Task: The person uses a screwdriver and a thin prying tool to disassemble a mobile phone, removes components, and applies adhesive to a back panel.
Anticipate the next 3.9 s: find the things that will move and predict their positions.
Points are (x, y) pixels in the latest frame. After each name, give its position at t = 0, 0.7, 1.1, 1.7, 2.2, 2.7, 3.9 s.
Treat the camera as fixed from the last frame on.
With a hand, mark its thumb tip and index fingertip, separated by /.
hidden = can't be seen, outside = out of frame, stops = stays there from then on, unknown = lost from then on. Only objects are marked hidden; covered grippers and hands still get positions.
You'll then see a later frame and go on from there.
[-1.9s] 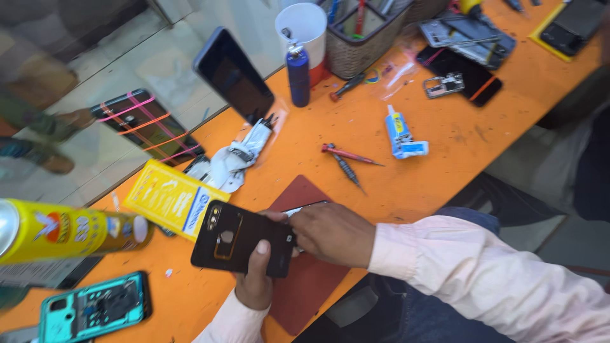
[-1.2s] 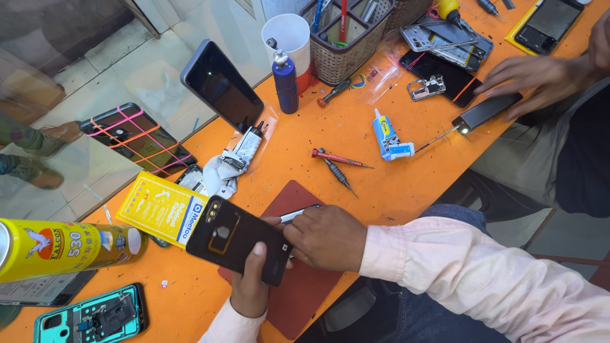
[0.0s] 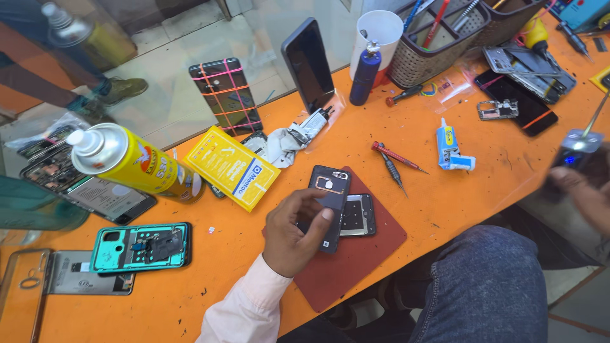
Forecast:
gray electric glue remover with thin metal rod: (572, 164) (328, 294) (356, 288) (369, 293) (373, 296) (365, 301) (339, 283)
left hand: (328, 214)/(321, 195) (375, 278)/(386, 260) (386, 284)/(387, 283) (400, 284)/(398, 281) (402, 287)/(400, 284) (399, 289)/(395, 285) (359, 256)/(376, 256)
right hand: (561, 172)/(572, 154) (420, 236)/(401, 218) (429, 259)/(432, 245) (439, 250)/(449, 243) (447, 247)/(461, 243) (444, 244)/(458, 239) (487, 251)/(477, 245)

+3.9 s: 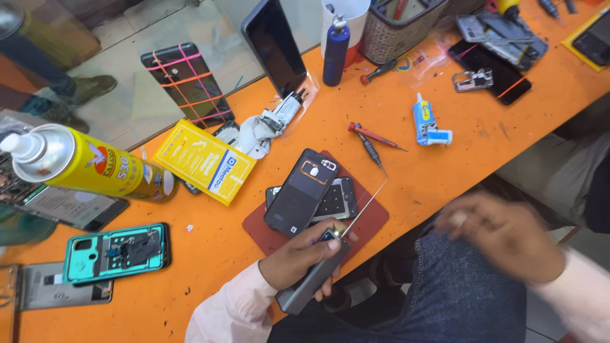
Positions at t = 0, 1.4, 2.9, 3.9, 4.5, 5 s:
black phone back panel: (301, 192) (301, 192) (234, 190) (193, 203) stops
gray electric glue remover with thin metal rod: (314, 270) (317, 247) (356, 249) (359, 245) (359, 265) (352, 272)
left hand: (336, 240)/(353, 238) (302, 228)/(310, 198) (213, 192)/(249, 172) (147, 224)/(205, 170) stops
right hand: (460, 223)/(450, 218) (329, 282)/(320, 239) (342, 263)/(341, 238) (348, 259)/(353, 223) (352, 242)/(330, 241) (346, 275)/(321, 239)

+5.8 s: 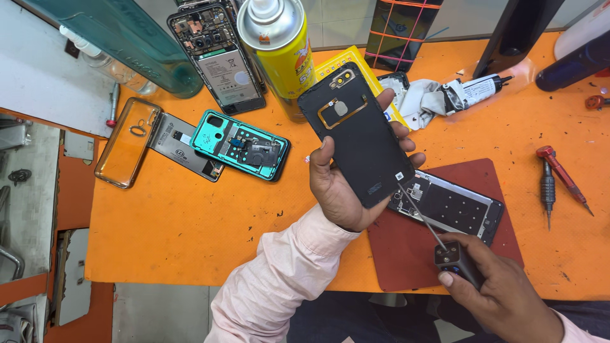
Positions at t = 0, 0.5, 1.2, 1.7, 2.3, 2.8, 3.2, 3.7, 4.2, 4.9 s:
gray electric glue remover with thin metal rod: (460, 270) (462, 270) (461, 266) (456, 269) (455, 270) (452, 271) (447, 276) (438, 281) stops
left hand: (320, 140)/(383, 105) (318, 139)/(382, 106) (321, 143)/(384, 108) (322, 142)/(386, 108) (317, 139)/(387, 109) (316, 139)/(385, 110) (317, 139)/(386, 109) (309, 140)/(389, 113) (308, 139)/(391, 114) (313, 144)/(391, 118)
right hand: (441, 278)/(442, 242) (440, 272)/(450, 255) (439, 269)/(454, 249) (437, 277)/(452, 246) (435, 277)/(453, 249) (432, 278)/(450, 252) (431, 286)/(447, 257) (422, 290)/(434, 254) (423, 294)/(431, 262) (418, 292)/(427, 260)

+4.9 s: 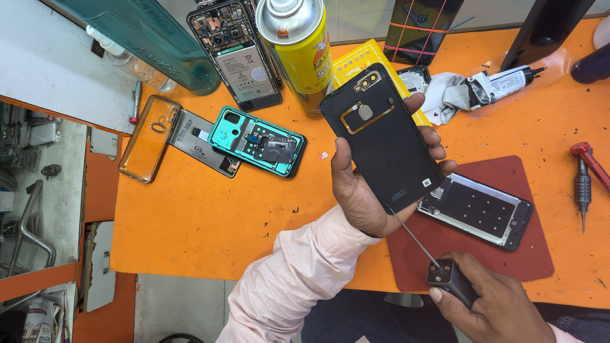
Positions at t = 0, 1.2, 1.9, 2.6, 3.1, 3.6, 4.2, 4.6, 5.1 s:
black phone back panel: (381, 138) (409, 154) (402, 151) (419, 164) (417, 162) (427, 171) (431, 172) (436, 176) (439, 178)
gray electric glue remover with thin metal rod: (453, 283) (444, 280) (449, 283) (444, 277) (447, 278) (446, 274) (449, 271) (454, 268) (453, 268)
left hand: (330, 141)/(412, 114) (346, 148)/(445, 129) (339, 144)/(440, 126) (359, 156)/(459, 147) (357, 154)/(459, 146) (370, 160)/(468, 157) (373, 162)/(473, 158) (379, 165)/(476, 162) (381, 165)/(481, 168)
right hand: (436, 294)/(445, 262) (428, 288)/(436, 263) (432, 292)/(443, 261) (429, 286)/(438, 259) (427, 283)/(441, 259) (430, 283)/(440, 257) (429, 280)/(444, 250) (436, 279)/(451, 247) (436, 279)/(451, 238)

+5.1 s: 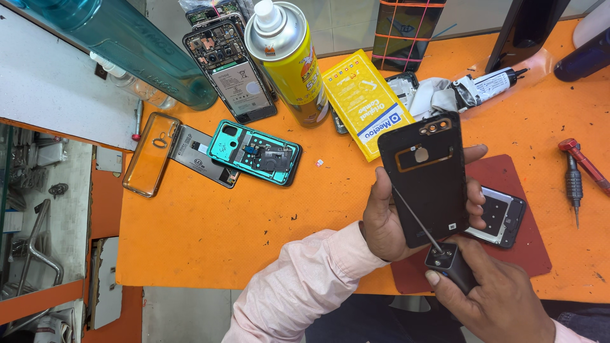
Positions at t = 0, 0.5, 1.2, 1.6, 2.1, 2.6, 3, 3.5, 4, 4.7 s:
black phone back panel: (425, 179) (417, 175) (433, 185) (435, 186) (439, 187) (444, 190) (445, 191) (448, 192) (453, 192) (475, 232)
gray electric glue remover with thin metal rod: (451, 269) (450, 272) (456, 267) (457, 269) (458, 267) (461, 265) (462, 261) (465, 259) (472, 257) (499, 300)
left hand: (368, 169)/(465, 167) (360, 164)/(456, 161) (378, 175)/(475, 172) (379, 174)/(477, 174) (383, 175)/(480, 175) (390, 178)/(483, 178) (393, 180)/(483, 178) (396, 181)/(485, 180) (404, 178)/(488, 181) (401, 265)/(424, 236)
right hand: (434, 280)/(447, 239) (430, 282)/(446, 246) (435, 277)/(452, 241) (434, 280)/(451, 243) (440, 278)/(455, 243) (443, 276)/(459, 239) (444, 273)/(461, 237) (445, 268)/(462, 233) (447, 264)/(468, 230) (489, 322)/(502, 289)

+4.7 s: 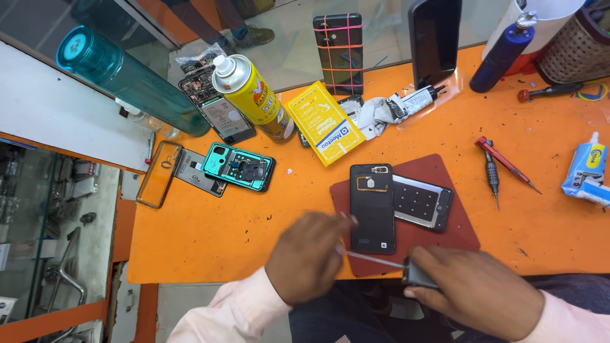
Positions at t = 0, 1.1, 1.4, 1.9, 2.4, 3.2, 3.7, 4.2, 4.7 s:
black phone back panel: (373, 209) (373, 209) (366, 212) (324, 225) (325, 194) (320, 134) (323, 135) (320, 135) (316, 135)
gray electric glue remover with thin metal rod: (424, 276) (491, 231) (475, 233) (501, 216) (470, 232) (436, 245) stops
left hand: (327, 238)/(338, 213) (231, 224)/(230, 201) (376, 247)/(342, 211) (318, 227)/(312, 220) (327, 185)/(354, 176) (298, 127)/(364, 126) (304, 128)/(366, 128) (300, 129)/(360, 126) (293, 130)/(355, 123)
right hand: (415, 294)/(428, 267) (465, 257)/(478, 228) (446, 244)/(470, 216) (469, 214)/(498, 195) (441, 220)/(454, 210) (419, 255)/(440, 227) (418, 249)/(442, 222) (415, 252)/(441, 226) (415, 255)/(444, 227)

